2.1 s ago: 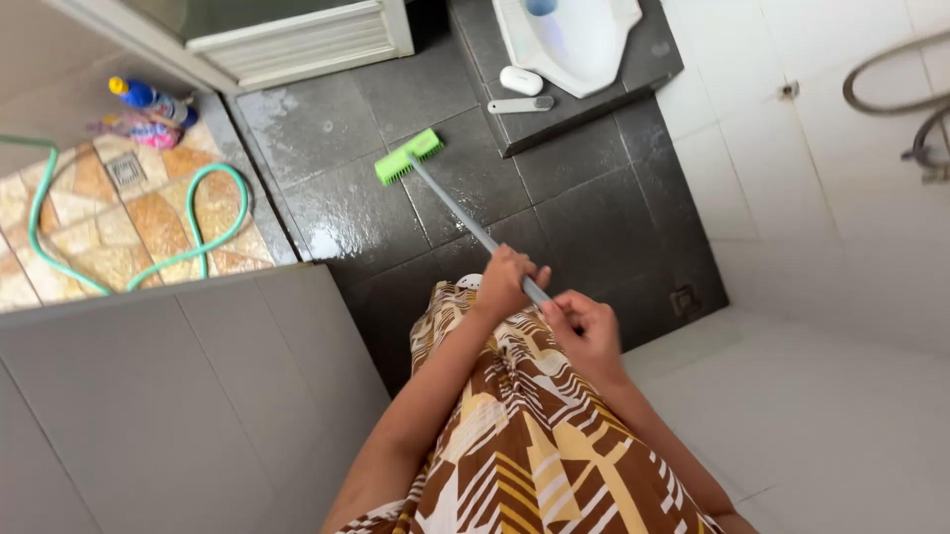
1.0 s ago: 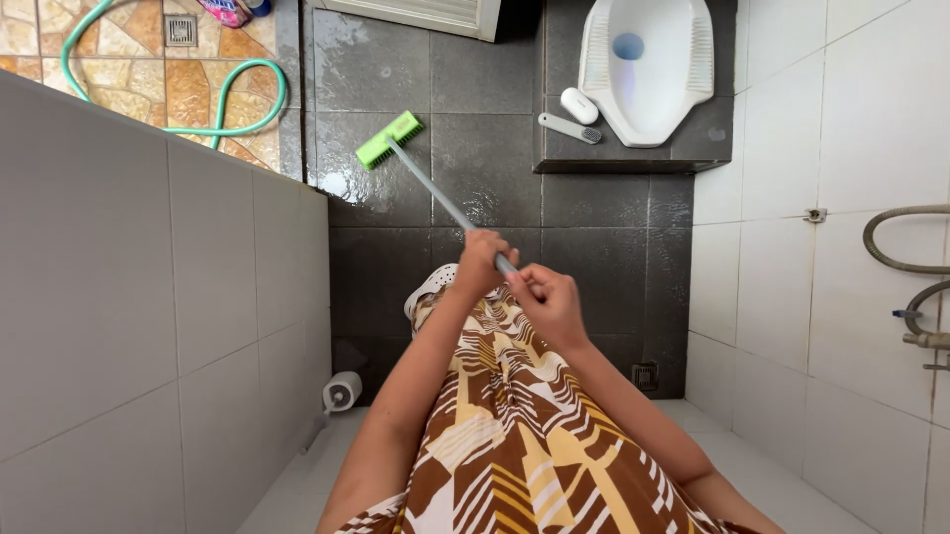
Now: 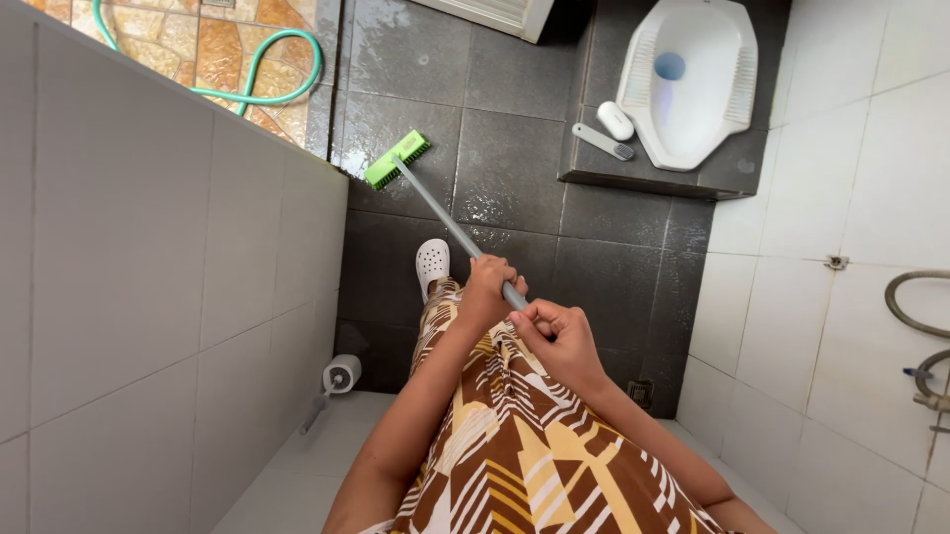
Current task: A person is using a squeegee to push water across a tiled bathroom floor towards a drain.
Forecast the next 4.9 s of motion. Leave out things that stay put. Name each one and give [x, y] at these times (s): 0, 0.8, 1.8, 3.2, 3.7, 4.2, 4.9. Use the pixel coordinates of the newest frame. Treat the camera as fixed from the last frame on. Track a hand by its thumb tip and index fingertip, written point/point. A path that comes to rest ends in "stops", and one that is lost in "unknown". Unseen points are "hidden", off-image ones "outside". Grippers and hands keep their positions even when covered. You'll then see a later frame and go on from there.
green floor brush with long gray handle: [435, 206] [359, 168] [371, 162] [312, 81] [331, 68] outside outside
left hand: [523, 281]/[510, 291] [457, 248]/[451, 260] [459, 265]/[449, 270] [388, 185]/[371, 204] [423, 184]/[400, 200] [435, 96]/[421, 122] [469, 88]/[455, 110]
right hand: [512, 317]/[520, 339] [427, 269]/[432, 288] [408, 294]/[416, 313] [318, 203]/[321, 212] [327, 176]/[332, 195] [368, 101]/[384, 117] [413, 92]/[427, 107]

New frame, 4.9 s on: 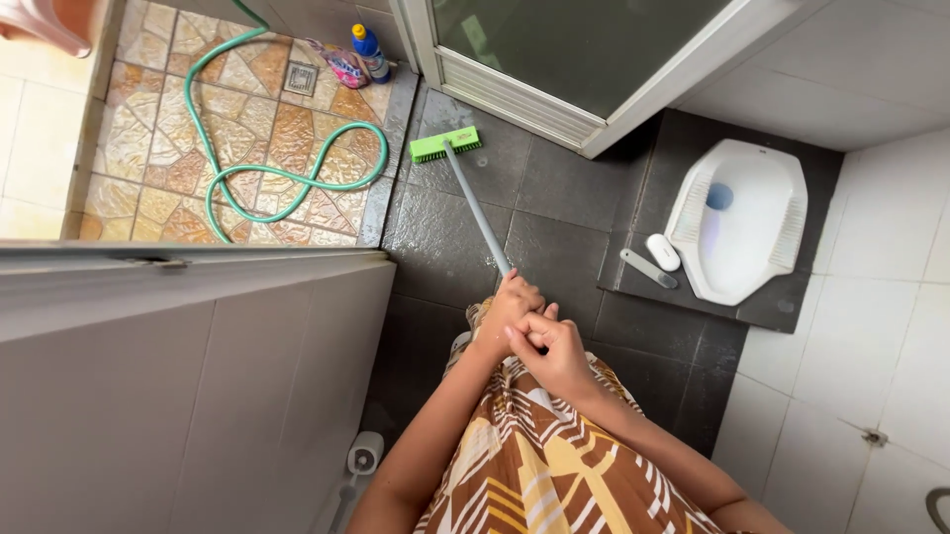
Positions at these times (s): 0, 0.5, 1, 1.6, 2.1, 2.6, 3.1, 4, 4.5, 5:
green floor brush with long gray handle: [475, 208] [473, 194] [473, 226] [461, 271] [468, 291] [480, 307] [484, 299] [494, 321] [481, 342] [484, 323]
left hand: [553, 307]/[536, 321] [548, 289]/[532, 301] [539, 324]/[524, 336] [524, 375]/[510, 378] [524, 390]/[515, 395] [538, 415]/[522, 420] [533, 401]/[524, 406] [546, 429]/[529, 438] [545, 460]/[526, 457] [552, 414]/[539, 421]
right hand: [510, 334]/[521, 350] [504, 314]/[510, 326] [495, 349]/[501, 366] [471, 395]/[479, 411] [473, 420]/[478, 435] [489, 447]/[491, 465] [480, 435]/[486, 448] [496, 461]/[500, 474] [487, 494]/[492, 506] [511, 455]/[514, 465]

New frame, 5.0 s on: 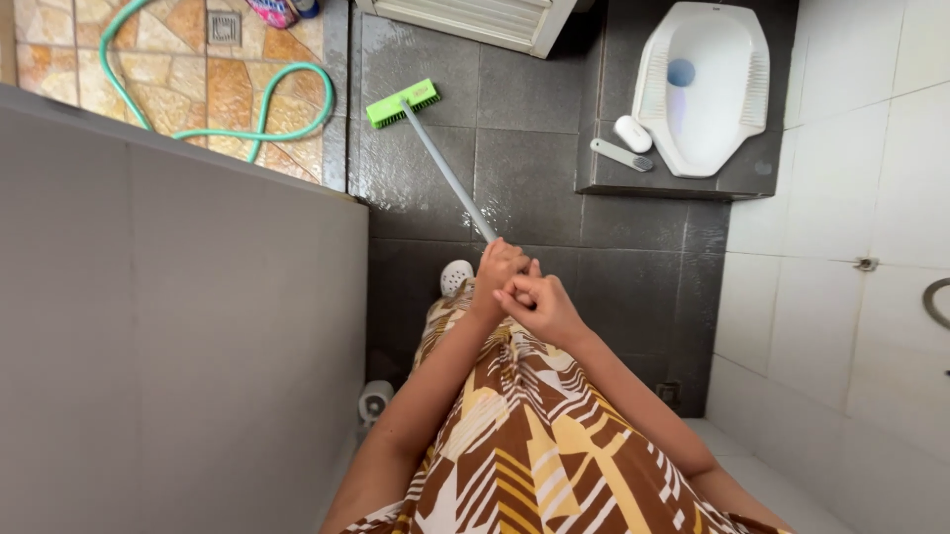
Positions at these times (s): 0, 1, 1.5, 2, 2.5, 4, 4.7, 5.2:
green floor brush with long gray handle: [447, 174] [538, 259] [566, 288] [546, 288] [532, 289] [524, 336] [561, 325] [583, 302]
left hand: [537, 264]/[526, 276] [646, 328]/[632, 328] [665, 330]/[640, 343] [632, 323]/[615, 337] [614, 321]/[601, 336] [606, 377]/[594, 391] [635, 388]/[623, 395] [633, 382]/[624, 385]
right hand: [498, 296]/[504, 306] [634, 375]/[643, 381] [670, 407]/[677, 413] [648, 407]/[654, 411] [632, 400]/[640, 405] [616, 474]/[628, 482] [649, 474]/[657, 488] [650, 463]/[657, 474]

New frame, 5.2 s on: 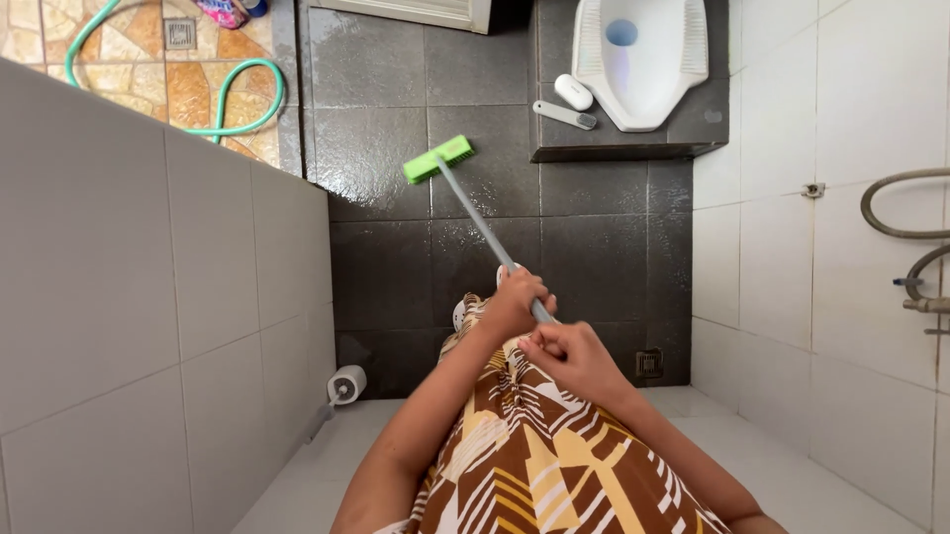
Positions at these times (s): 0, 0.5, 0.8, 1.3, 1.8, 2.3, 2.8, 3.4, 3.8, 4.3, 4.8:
green floor brush with long gray handle: [472, 212] [488, 193] [510, 192] [544, 173] [558, 130] [557, 122] [554, 129] [542, 96] [536, 57] [527, 45] [529, 58]
left hand: [550, 304]/[541, 309] [546, 292]/[539, 291] [563, 295]/[547, 295] [605, 275]/[595, 265] [625, 225]/[594, 238] [611, 215]/[591, 224] [610, 236]/[596, 247] [601, 204]/[582, 216] [588, 169]/[572, 185] [571, 165]/[557, 178] [576, 182]/[564, 194]
right hand: [525, 350]/[534, 361] [531, 318]/[534, 331] [539, 362]/[541, 350] [564, 301]/[570, 319] [575, 248]/[580, 263] [580, 228]/[588, 247] [579, 255]/[588, 269] [564, 215]/[575, 235] [547, 177]/[556, 193] [531, 154]/[541, 174] [533, 183]/[541, 198]

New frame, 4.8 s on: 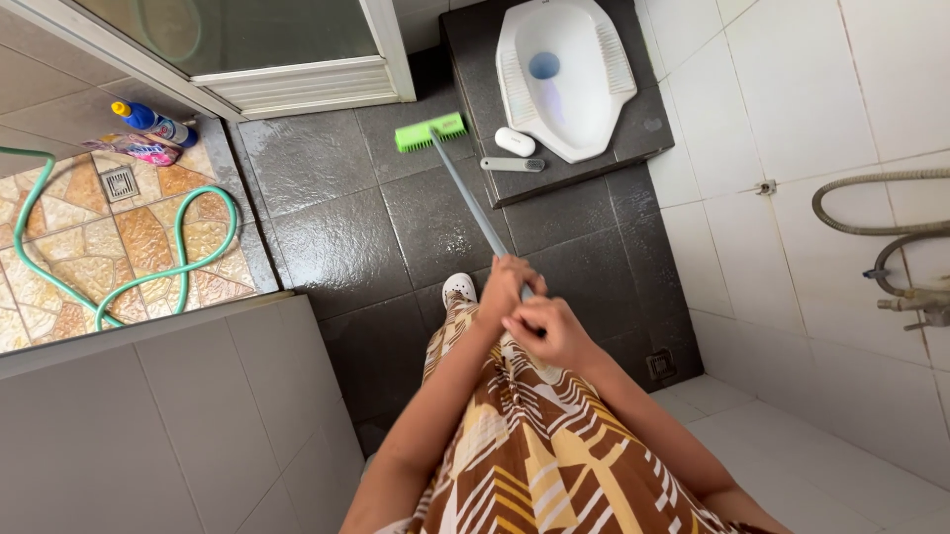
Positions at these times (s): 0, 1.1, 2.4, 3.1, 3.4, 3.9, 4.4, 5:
green floor brush with long gray handle: [468, 194] [452, 220] [420, 226] [407, 235] [399, 230] [412, 243] [388, 210] [379, 198]
left hand: [545, 290]/[538, 300] [547, 303]/[537, 318] [519, 285]/[511, 304] [508, 295]/[502, 315] [491, 286]/[488, 308] [516, 300]/[506, 322] [486, 267]/[481, 285] [476, 253]/[468, 272]
right hand: [505, 325]/[518, 336] [520, 378]/[530, 372] [495, 364]/[500, 357] [471, 357]/[487, 362] [458, 349]/[477, 353] [479, 365]/[506, 375] [453, 315]/[474, 323] [441, 301]/[464, 310]

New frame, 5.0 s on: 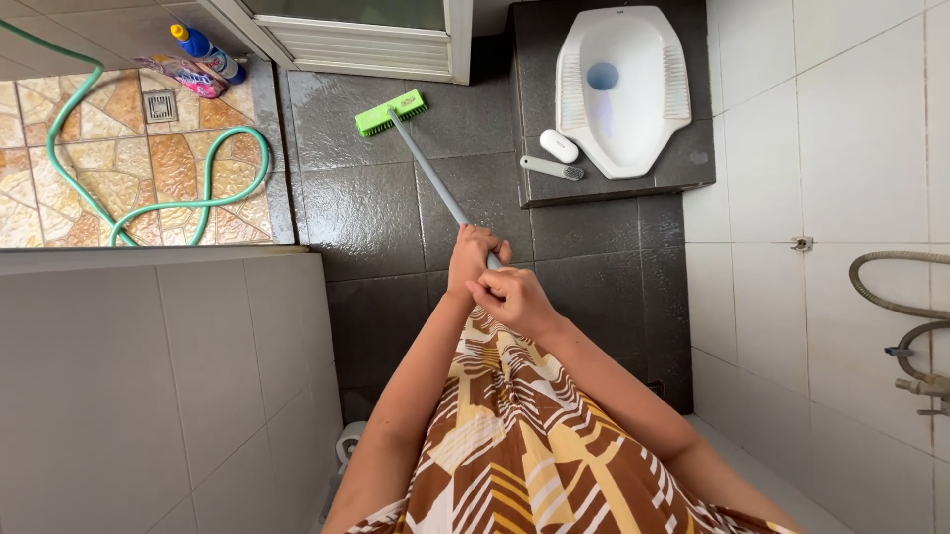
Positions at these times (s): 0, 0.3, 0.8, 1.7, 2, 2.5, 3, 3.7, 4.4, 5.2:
green floor brush with long gray handle: [429, 171] [438, 206] [393, 165] [364, 192] [350, 178] [388, 187] [390, 186] [424, 218] [438, 231] [430, 192]
left hand: [509, 246]/[497, 262] [533, 282]/[522, 303] [486, 236]/[480, 258] [472, 251]/[468, 272] [453, 227]/[454, 249] [505, 205]/[505, 233] [502, 183]/[507, 203] [536, 193]/[545, 213] [551, 196]/[560, 220] [543, 183]/[548, 204]
right hand: [471, 285]/[492, 298] [491, 334]/[512, 348] [446, 283]/[464, 292] [428, 311]/[451, 317] [419, 287]/[441, 290] [492, 268]/[517, 269] [508, 240]/[532, 233] [560, 254]/[584, 244] [574, 264]/[599, 251] [557, 249]/[580, 239]

